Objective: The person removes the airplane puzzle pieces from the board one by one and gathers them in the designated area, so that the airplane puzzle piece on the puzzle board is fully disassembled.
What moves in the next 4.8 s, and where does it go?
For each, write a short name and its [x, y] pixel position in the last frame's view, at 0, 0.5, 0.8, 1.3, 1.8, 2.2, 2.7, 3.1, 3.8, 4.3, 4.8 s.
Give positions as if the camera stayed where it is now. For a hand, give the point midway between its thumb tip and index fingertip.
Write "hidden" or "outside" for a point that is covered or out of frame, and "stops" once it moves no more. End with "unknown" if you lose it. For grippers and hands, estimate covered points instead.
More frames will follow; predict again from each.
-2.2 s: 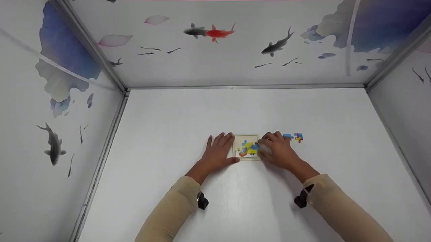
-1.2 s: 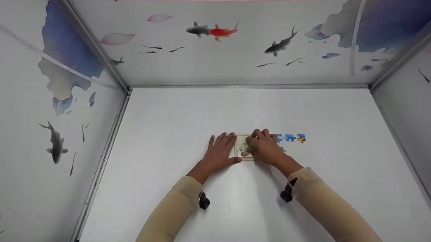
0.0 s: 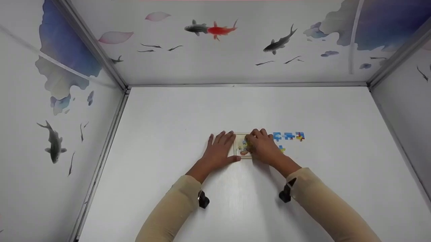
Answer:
yellow and blue cross-shaped puzzle piece: [246, 144] [245, 144] [246, 143] [252, 143] [269, 144] [285, 147] [289, 148] stops
right hand: [249, 144] [250, 144] [249, 143] [256, 146] [274, 148] [288, 149] stops

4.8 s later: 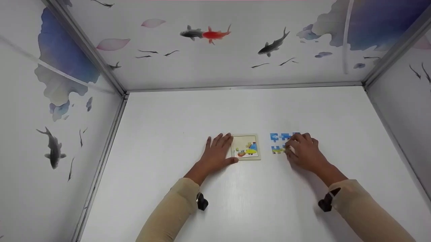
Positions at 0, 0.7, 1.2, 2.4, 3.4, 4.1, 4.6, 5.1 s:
blue and yellow edge puzzle piece: [253, 146] [253, 146] [253, 146] [252, 146] [252, 145] [255, 144] [263, 145] [284, 144]
right hand: [288, 150] [272, 147] [257, 148] [252, 147] [253, 146] [255, 146] [267, 147] [286, 147]

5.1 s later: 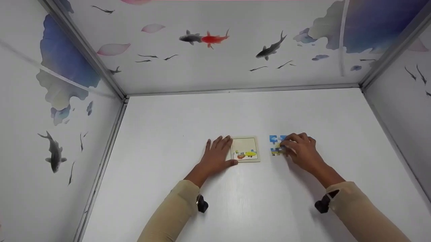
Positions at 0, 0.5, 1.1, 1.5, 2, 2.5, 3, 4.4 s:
blue and yellow edge puzzle piece: [283, 146] [295, 148] [297, 150] [297, 150] [296, 150] [296, 150] hidden [298, 151]
right hand: [285, 149] [298, 150] [300, 153] [301, 153] [300, 153] [299, 152] [293, 148] [240, 156]

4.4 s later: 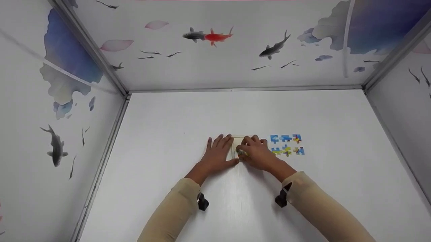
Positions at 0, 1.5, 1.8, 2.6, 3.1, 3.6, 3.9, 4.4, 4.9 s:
white corner puzzle piece with red marking: [240, 154] [240, 153] [239, 153] [238, 154] [241, 153] [257, 154] [267, 158] [275, 162] [276, 163]
right hand: [240, 154] [241, 154] [240, 154] [240, 154] [244, 154] [261, 156] [271, 160] [280, 166] [281, 167]

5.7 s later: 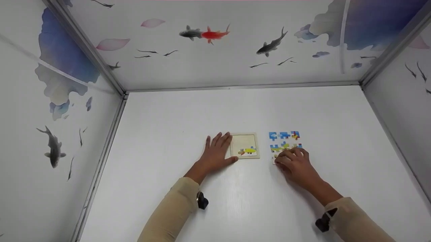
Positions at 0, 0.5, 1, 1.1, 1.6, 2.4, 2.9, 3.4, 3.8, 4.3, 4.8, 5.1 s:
white, orange and yellow edge puzzle piece: [244, 152] [244, 152] [244, 152] [244, 152] [244, 152] [244, 152] [245, 151] [245, 151] [243, 152] [243, 152] [254, 153] [269, 157]
right hand: [280, 164] [279, 164] [278, 164] [277, 162] [254, 153] [246, 154] [246, 152] [245, 153] [246, 152] [245, 154] [259, 156] [275, 159]

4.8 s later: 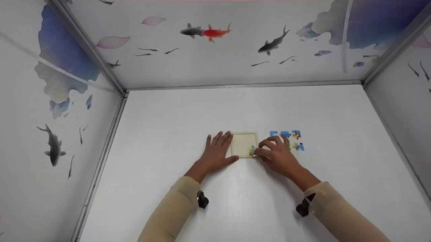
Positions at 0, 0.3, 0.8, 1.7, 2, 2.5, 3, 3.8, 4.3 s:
white, orange and yellow edge puzzle piece: [255, 153] [270, 156] [288, 159] [288, 160] [288, 160] hidden hidden [293, 159] [293, 159]
right hand: [260, 155] [276, 159] [294, 162] [293, 163] [291, 164] [278, 156] [255, 150] [251, 153] [251, 154]

